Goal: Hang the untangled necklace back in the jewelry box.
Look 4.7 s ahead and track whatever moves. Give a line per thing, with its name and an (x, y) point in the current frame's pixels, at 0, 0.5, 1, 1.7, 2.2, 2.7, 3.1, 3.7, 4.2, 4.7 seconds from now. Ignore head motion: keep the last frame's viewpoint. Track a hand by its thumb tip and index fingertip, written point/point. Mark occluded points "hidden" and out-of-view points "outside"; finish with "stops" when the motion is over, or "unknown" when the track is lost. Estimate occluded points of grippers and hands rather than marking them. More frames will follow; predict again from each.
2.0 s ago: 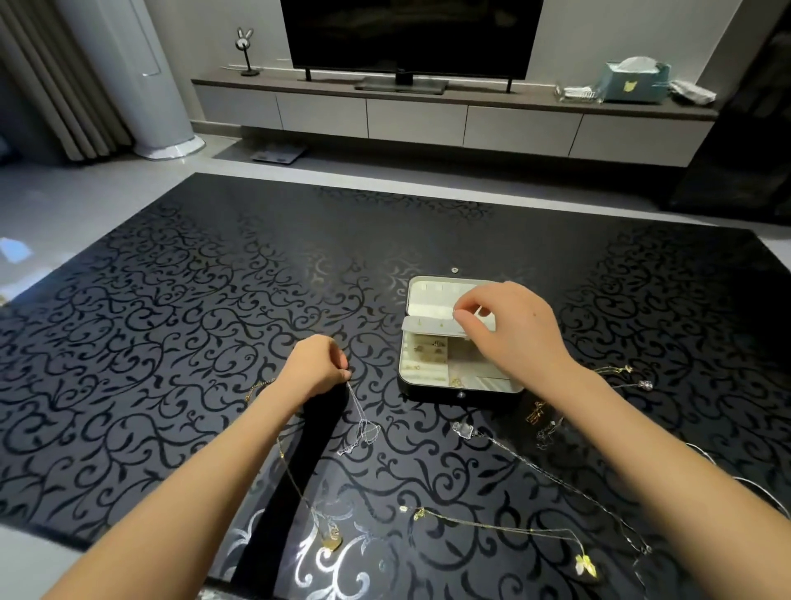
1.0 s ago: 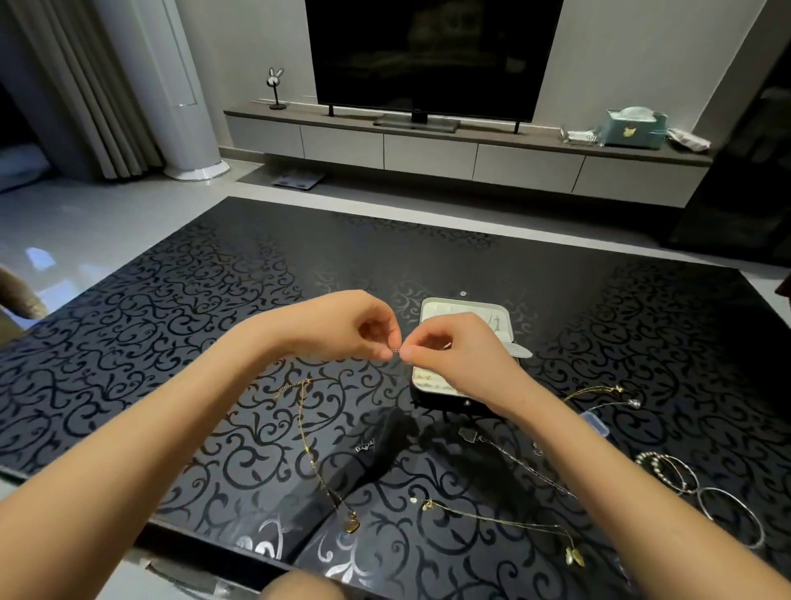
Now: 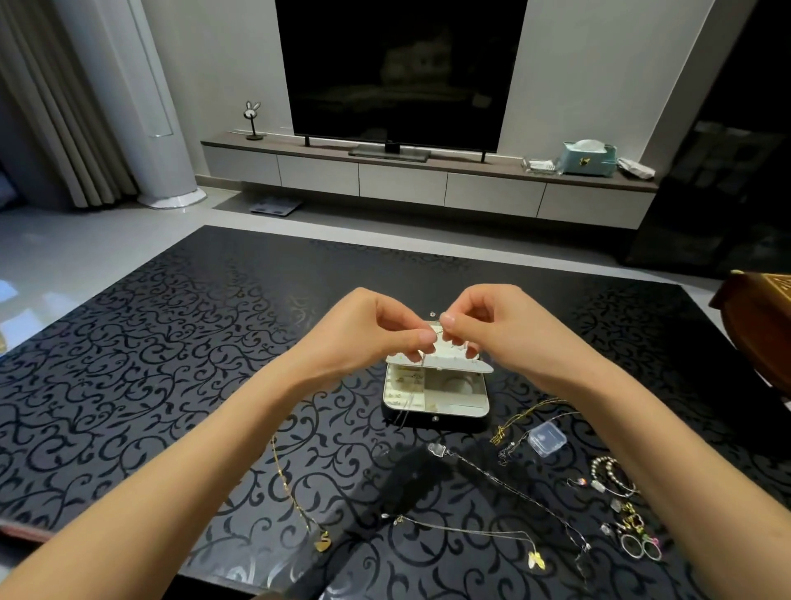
thin silver necklace: (420, 381) (443, 352) (478, 286) (469, 296) (450, 285) (450, 288) (443, 320) (431, 325) stops
left hand: (438, 335)/(437, 338) (445, 299)/(435, 302) (412, 275)/(432, 257) (433, 343)/(423, 345) (416, 319)/(414, 341) (426, 314)/(420, 348) (425, 320)/(418, 348) (431, 327)/(420, 339) (431, 327)/(424, 325) (432, 325)/(421, 328)
right hand: (437, 313)/(442, 328) (461, 296)/(452, 305) (468, 224)/(467, 239) (464, 228)/(462, 241) (453, 223)/(449, 233) (446, 224)/(441, 233) (436, 287)/(434, 293) (441, 306)/(452, 314) (431, 303)/(437, 293) (436, 310)/(437, 302)

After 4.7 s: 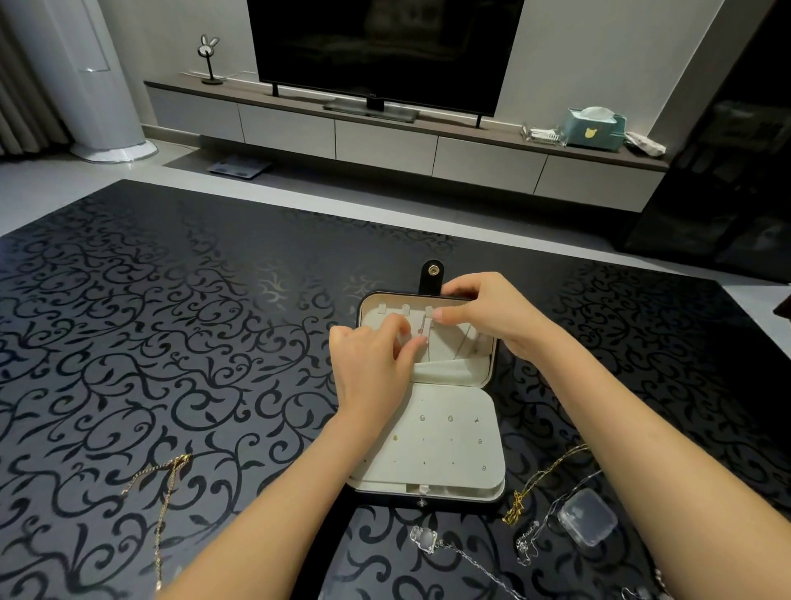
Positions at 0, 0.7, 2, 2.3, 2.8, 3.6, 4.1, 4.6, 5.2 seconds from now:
black jewelry box with white lining: (428, 402) (422, 408) (429, 428) (429, 428) (429, 428) (429, 428) (424, 416) (424, 417) (430, 409)
silver necklace with square pendant: (467, 558) (467, 558) (485, 570) (488, 586) (617, 597) (600, 296) (472, 275) (464, 281) (464, 300)
left hand: (422, 335)/(406, 339) (419, 332)/(405, 334) outside outside (637, 575)/outside (360, 334)/(391, 326) (427, 365)/(431, 373) (422, 355)/(420, 365) (428, 368)/(426, 370)
right hand: (428, 314)/(430, 301) (504, 386)/(503, 390) outside outside outside/(721, 583) (647, 107)/(632, 159) (485, 162)/(474, 189) (482, 191)/(475, 212) (464, 229)/(463, 248)

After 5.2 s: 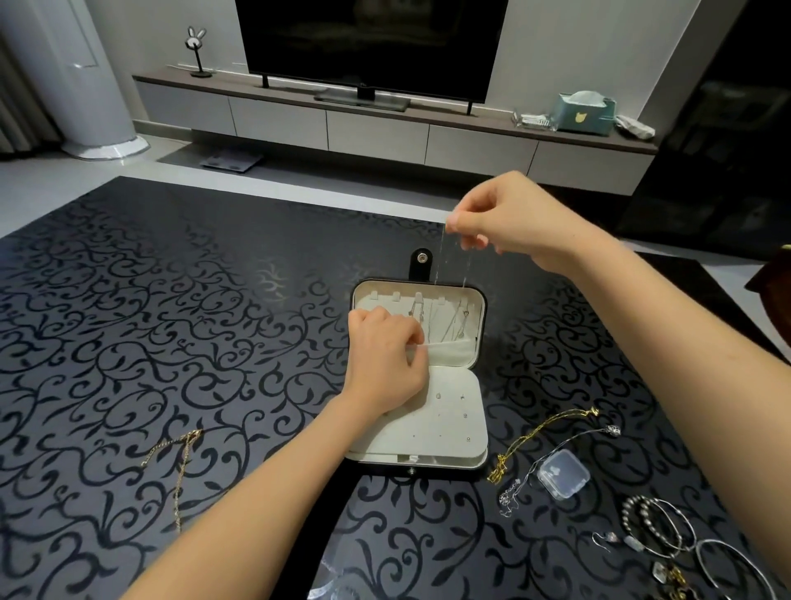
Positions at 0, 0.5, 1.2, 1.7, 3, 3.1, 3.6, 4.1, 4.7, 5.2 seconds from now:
black jewelry box with white lining: (420, 384) (420, 383) (420, 379) (420, 380) (418, 399) stops
silver necklace with square pendant: (449, 282) (435, 322) (437, 319) (441, 322) hidden hidden hidden hidden hidden (430, 334)
yellow gold necklace with small pendant: (535, 432) (535, 432) (535, 432) (535, 432) (535, 432) (535, 432) (498, 467) (530, 446) (610, 383) (595, 314)
left hand: (418, 346)/(416, 348) (420, 342)/(417, 339) (427, 344)/(433, 333) (435, 341)/(436, 315) (455, 312)/(458, 319) (468, 315)/(468, 322) (487, 332)/(488, 344) (503, 350)/(508, 359) (646, 331)/(642, 328) (575, 249)/(582, 243)
right hand: (445, 216)/(445, 233) (431, 282)/(430, 288) (431, 278)/(451, 260) (439, 307)/(432, 280) (497, 436)/(500, 431) (491, 449)/(490, 436) (494, 453)/(492, 446) (519, 427)/(527, 433) (637, 305)/(634, 298) (631, 209)/(623, 245)

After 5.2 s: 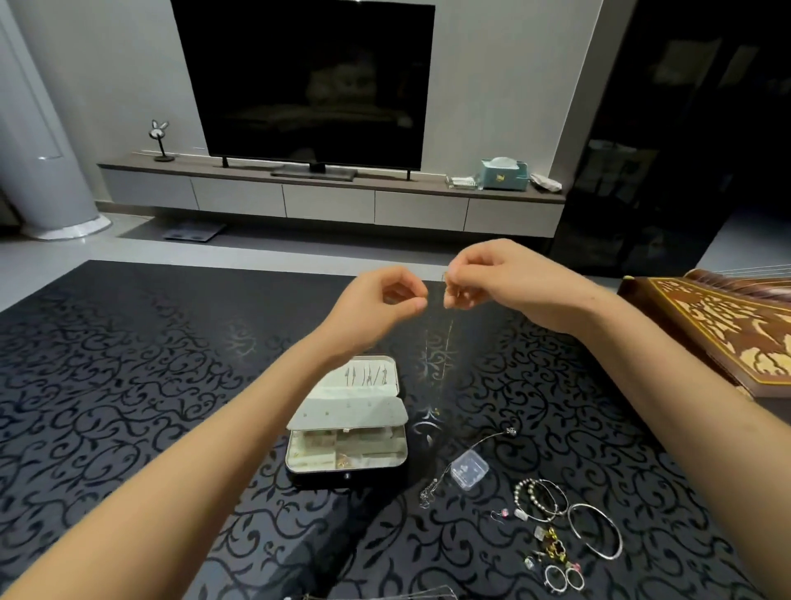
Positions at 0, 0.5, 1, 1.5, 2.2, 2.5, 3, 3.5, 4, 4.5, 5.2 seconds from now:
black jewelry box with white lining: (349, 421) (350, 418) (351, 421) (344, 404) (341, 402) (340, 402) (338, 400) (340, 399) (343, 403) (344, 412) (344, 412)
yellow gold necklace with small pendant: (442, 340) (389, 307) (334, 306) (318, 311) (318, 361) (318, 361) (318, 359) (323, 361) (323, 364) (323, 369) (323, 374)
gold necklace with swan pendant: (155, 485) (155, 485) (155, 485) (155, 485) (155, 485) (155, 485) (155, 485) (155, 485) (155, 485) (155, 485) (163, 574)
left hand: (425, 300)/(427, 296) (317, 366)/(335, 369) (322, 381)/(323, 387) (310, 382)/(311, 385) (308, 383)/(309, 381) (310, 388)/(308, 382) (307, 387)/(308, 382) (306, 387)/(309, 381) (306, 387)/(311, 381) (238, 393)/(256, 379) (159, 473)/(157, 467)
right hand: (443, 275)/(441, 297) (384, 229)/(380, 242) (341, 235)/(335, 244) (323, 244)/(318, 252) (314, 340)/(315, 346) (317, 340)/(319, 345) (312, 326)/(321, 310) (316, 340)/(318, 320) (317, 344)/(322, 315) (280, 394)/(277, 402) (166, 460)/(173, 455)

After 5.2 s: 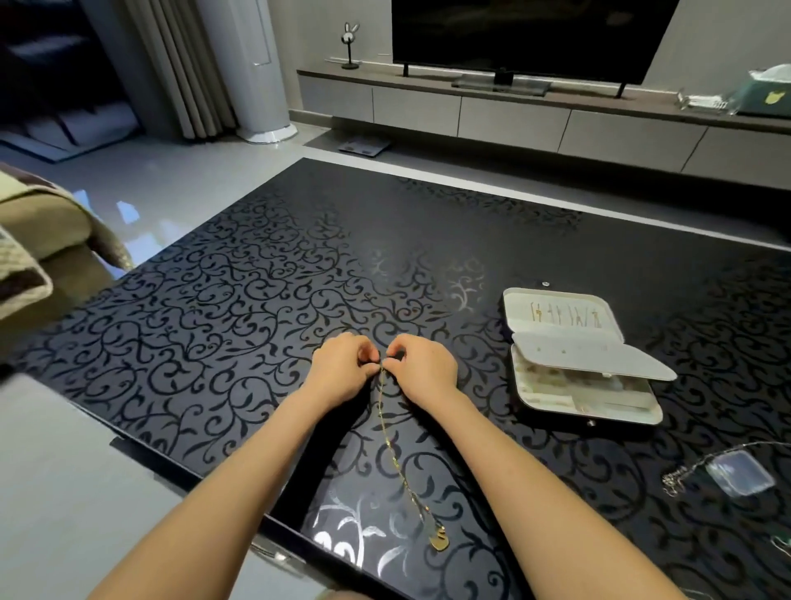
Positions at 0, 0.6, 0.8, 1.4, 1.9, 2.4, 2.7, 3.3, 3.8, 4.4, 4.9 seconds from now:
gold necklace with swan pendant: (393, 453) (412, 455) (455, 461) (542, 473) (639, 419) (667, 256) (687, 238) (625, 230) (599, 206) (549, 284) (534, 295)
left hand: (378, 362)/(375, 356) (429, 372)/(426, 367) (478, 383)/(475, 365) (561, 391)/(552, 391) (559, 306)/(583, 312) (516, 303)/(540, 301) (526, 320)/(530, 325) (516, 323)/(509, 320) (523, 320)/(525, 322) stops
right hand: (386, 352)/(389, 350) (425, 356)/(429, 364) (458, 358)/(461, 364) (566, 381)/(568, 395) (606, 325)/(619, 368) (693, 101)/(700, 157) (684, 116)/(697, 153) (663, 106)/(662, 141) (629, 94)/(623, 131) (542, 228)/(546, 254) (539, 272)/(525, 268)

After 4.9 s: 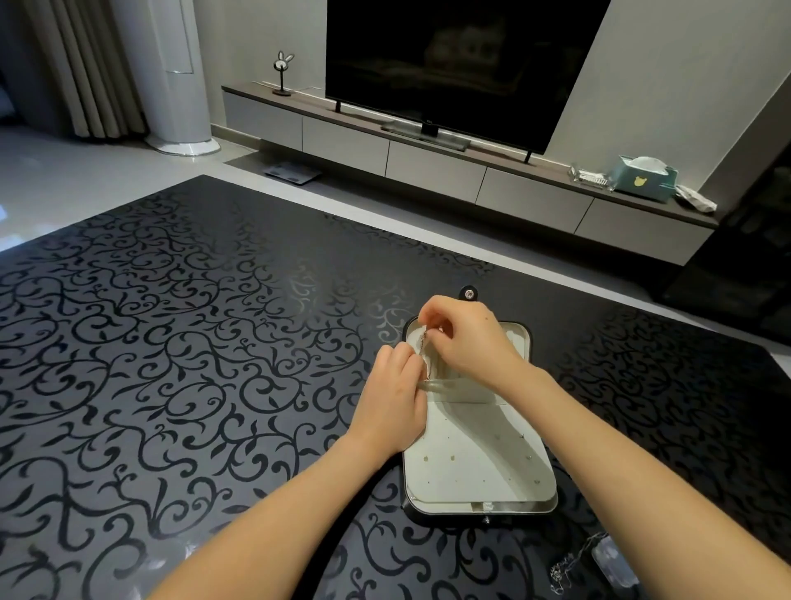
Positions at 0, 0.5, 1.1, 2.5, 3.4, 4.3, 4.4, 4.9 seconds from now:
black jewelry box with white lining: (475, 419) (466, 418) (469, 418) (454, 507) stops
gold necklace with swan pendant: (428, 353) (423, 350) (425, 353) (423, 424) stops
silver necklace with round crystal pendant: (578, 554) (578, 554) (578, 554) (578, 554) (638, 549) (790, 509) outside outside
small clear plastic case: (614, 564) (614, 564) (614, 564) (625, 566) hidden (680, 596) stops
left hand: (411, 383)/(416, 383) (408, 386)/(418, 383) (405, 386)/(417, 383) (394, 431)/(404, 422) (439, 409)/(475, 416) outside outside outside
right hand: (434, 327)/(420, 323) (438, 332)/(431, 329) (412, 325)/(415, 308) (636, 562)/(626, 540) (617, 555)/(610, 586) outside outside outside

